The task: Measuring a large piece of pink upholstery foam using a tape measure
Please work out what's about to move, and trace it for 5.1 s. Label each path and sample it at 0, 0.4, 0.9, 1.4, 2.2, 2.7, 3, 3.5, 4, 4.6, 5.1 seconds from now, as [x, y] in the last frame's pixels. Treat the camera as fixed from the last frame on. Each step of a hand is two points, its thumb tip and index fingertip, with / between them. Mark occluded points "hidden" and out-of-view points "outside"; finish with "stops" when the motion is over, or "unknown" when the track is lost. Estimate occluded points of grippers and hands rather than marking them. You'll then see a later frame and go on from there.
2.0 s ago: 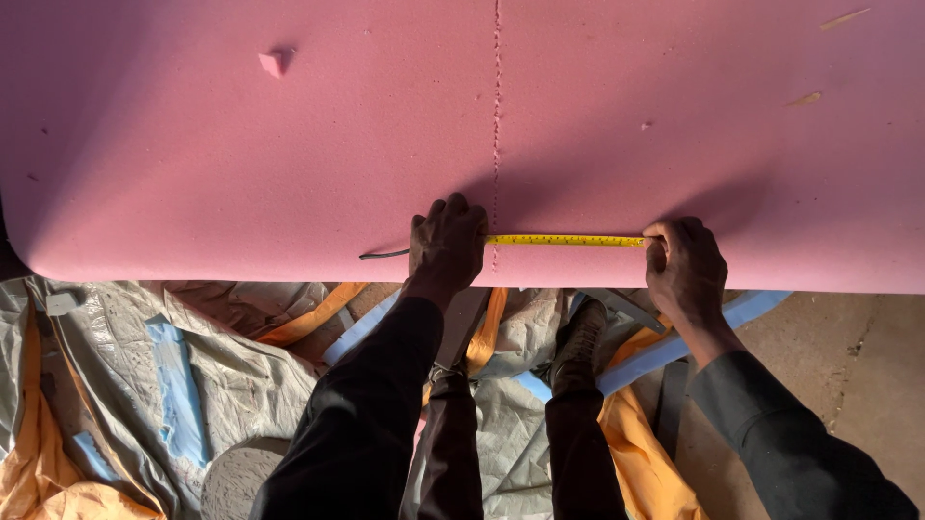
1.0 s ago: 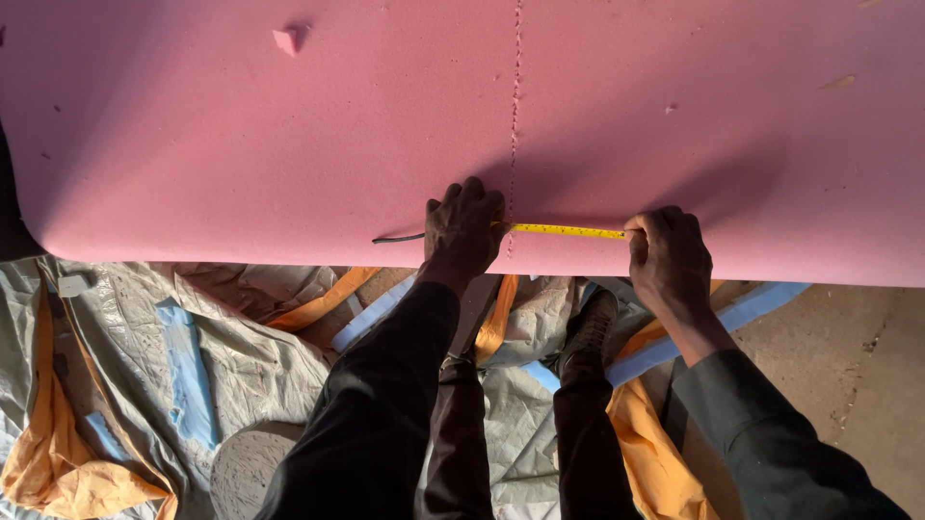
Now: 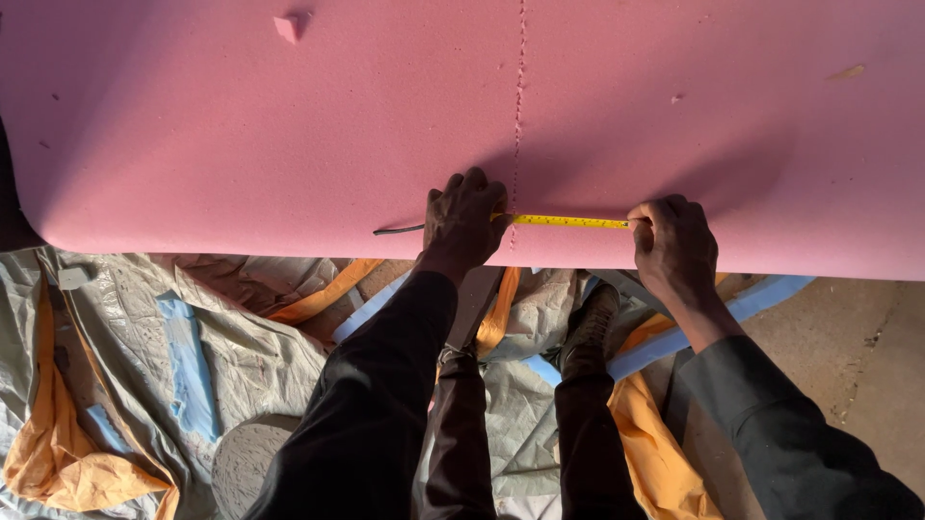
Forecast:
right hand: [639, 227]/[635, 221] [648, 217]/[640, 210] [657, 244]/[661, 231] [622, 224]/[619, 214] [620, 221]/[619, 216] [639, 225]/[637, 220] [639, 225]/[639, 221] [676, 227]/[660, 217] [650, 242]/[650, 230] [647, 233]/[645, 228] [652, 244]/[648, 242]

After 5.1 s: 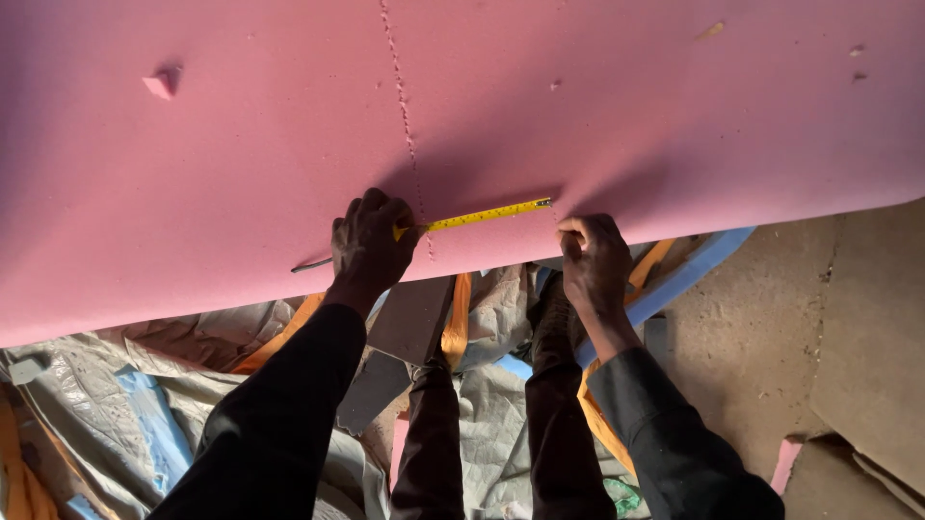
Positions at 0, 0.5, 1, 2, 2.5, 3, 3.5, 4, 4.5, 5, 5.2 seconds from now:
yellow tape measure: [434, 227] [442, 226] [564, 212] [564, 208] [560, 209] [557, 205] [572, 206] [689, 181] stops
left hand: [414, 230]/[406, 228] [422, 228]/[415, 227] [549, 220]/[536, 214] [551, 211]/[544, 212] [544, 209]/[538, 209] [546, 207]/[535, 204] [564, 210]/[551, 210] [675, 185]/[659, 182] [672, 183]/[662, 179] stops
right hand: [565, 232]/[559, 231] [575, 251]/[569, 253] [629, 285]/[629, 280] [684, 194]/[687, 188] [686, 193]/[683, 189] [685, 191]/[684, 187] [722, 238]/[717, 235] [746, 258]/[747, 253] [803, 200]/[807, 197] [814, 164]/[820, 156] [815, 162]/[817, 155]

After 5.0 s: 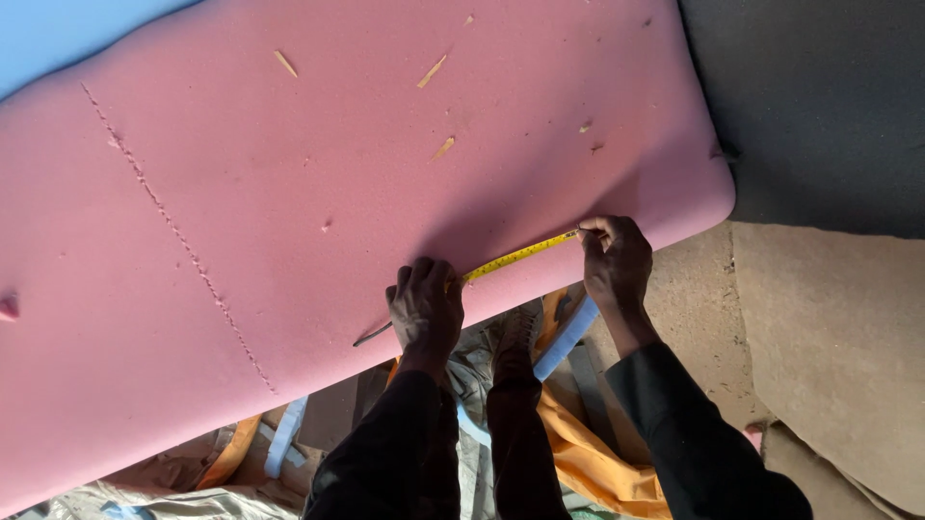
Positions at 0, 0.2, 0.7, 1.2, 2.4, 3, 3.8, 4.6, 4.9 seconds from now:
yellow tape measure: [474, 274] [474, 273] [478, 273] [583, 234] [584, 232] [586, 230] [585, 235] [284, 275] [151, 210]
left hand: [460, 281]/[451, 282] [459, 281]/[450, 281] [469, 282]/[458, 283] [570, 241]/[557, 242] [569, 241]/[560, 242] [573, 241]/[562, 241] [572, 242]/[560, 242] [273, 279]/[257, 283] [142, 217]/[122, 225]
right hand: [583, 234]/[583, 228] [584, 232]/[582, 227] [602, 276]/[598, 277] [642, 302]/[637, 300] [712, 192]/[703, 189] [710, 193]/[705, 190] [687, 281]/[680, 280] [470, 250]/[458, 247] [389, 201]/[384, 197]

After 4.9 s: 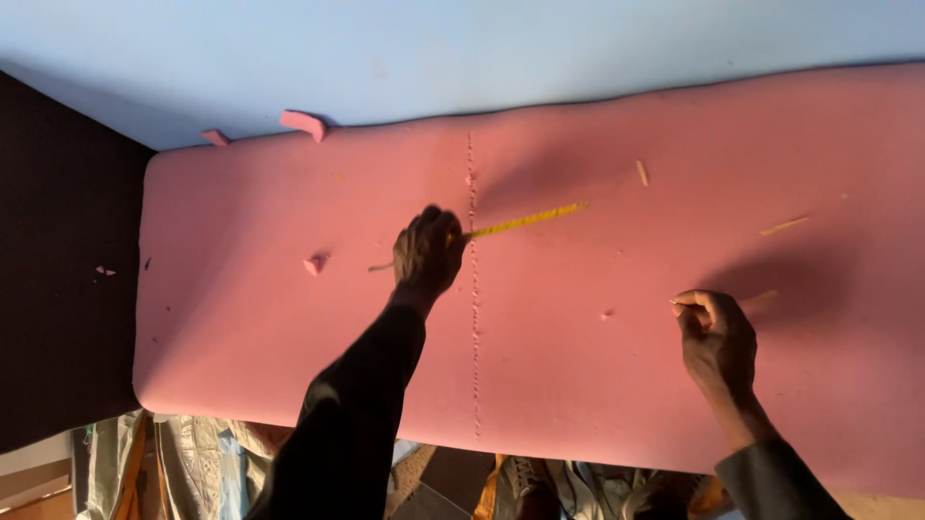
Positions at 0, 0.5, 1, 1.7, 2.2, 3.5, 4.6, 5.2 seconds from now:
yellow tape measure: [478, 234] [475, 142] [477, 143] [478, 143] [478, 139] [591, 128] stops
left hand: [468, 236]/[454, 237] [464, 140]/[450, 142] [460, 137]/[455, 138] [460, 145]/[453, 142] [462, 143]/[452, 142] [573, 129]/[565, 131] stops
right hand: [683, 309]/[679, 304] [681, 299]/[679, 292] [684, 299]/[685, 296] [594, 132]/[596, 127] [596, 134]/[592, 135] [686, 193]/[693, 189] [725, 114]/[727, 111] [732, 131]/[730, 133]

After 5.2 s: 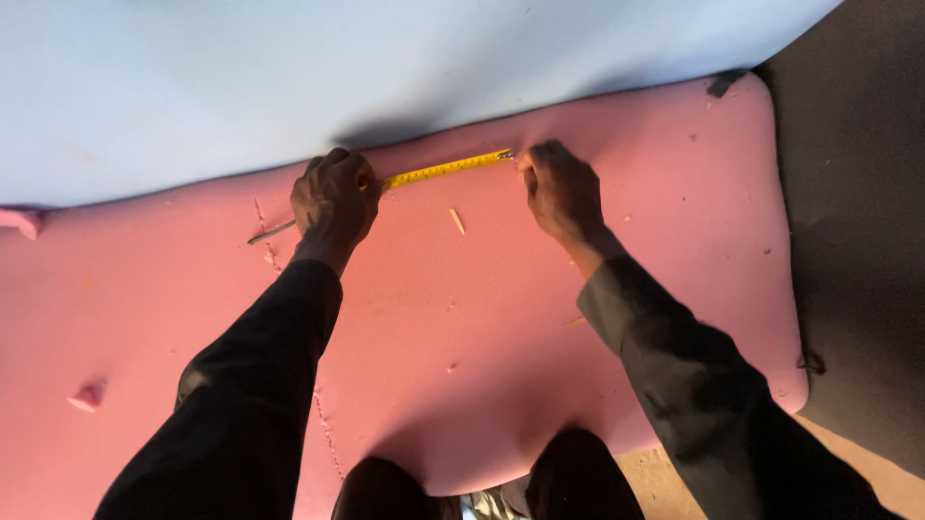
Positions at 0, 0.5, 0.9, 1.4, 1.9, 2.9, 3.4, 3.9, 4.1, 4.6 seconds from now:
yellow tape measure: [395, 181] [467, 183] [522, 158] [519, 157] [520, 156] [521, 154] [525, 156] [638, 138] stops
left hand: [371, 183]/[365, 185] [455, 187]/[441, 185] [506, 162]/[495, 159] [499, 159]/[491, 162] [498, 161]/[494, 159] [501, 161]/[493, 159] [504, 158]/[497, 160] [622, 142]/[607, 141] [622, 138]/[606, 140] [612, 141]/[602, 139]
right hand: [528, 172]/[526, 175] [612, 217]/[618, 215] [608, 218]/[615, 214] [611, 215]/[618, 213] [646, 139]/[643, 135] [651, 128]/[649, 131] [695, 232]/[697, 229] [685, 227]/[687, 227] stops

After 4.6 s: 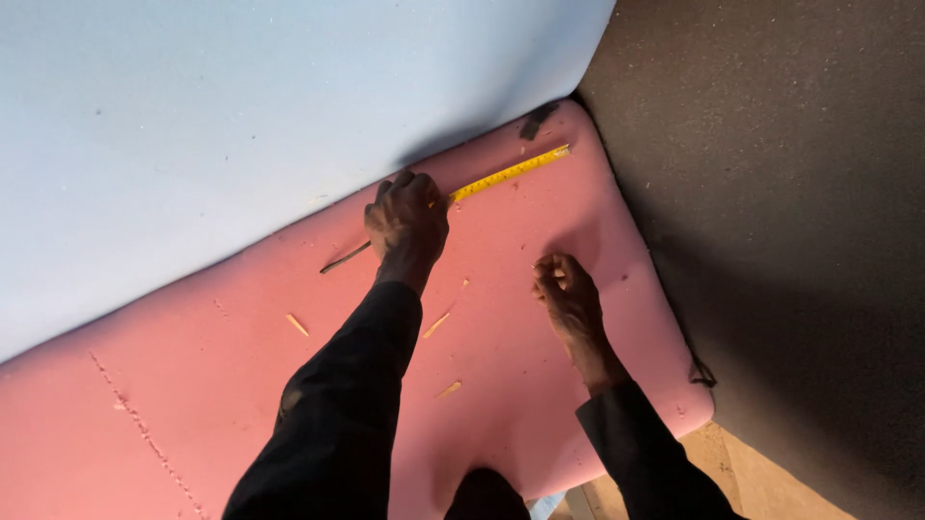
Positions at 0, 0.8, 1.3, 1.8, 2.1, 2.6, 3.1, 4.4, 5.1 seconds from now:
yellow tape measure: [460, 195] [465, 194] [465, 193] [463, 192] [461, 192] [414, 265] outside outside outside
left hand: [441, 201]/[430, 202] [442, 200]/[436, 201] [441, 197]/[436, 201] [440, 195]/[436, 200] [439, 198]/[434, 205] [400, 275]/[386, 279] outside outside outside
right hand: [536, 271]/[539, 269] [584, 145]/[576, 149] [599, 159]/[602, 158] [584, 150]/[585, 152] [563, 332]/[556, 329] [527, 349]/[531, 325] [511, 356]/[509, 350] outside [360, 517]/[353, 519]

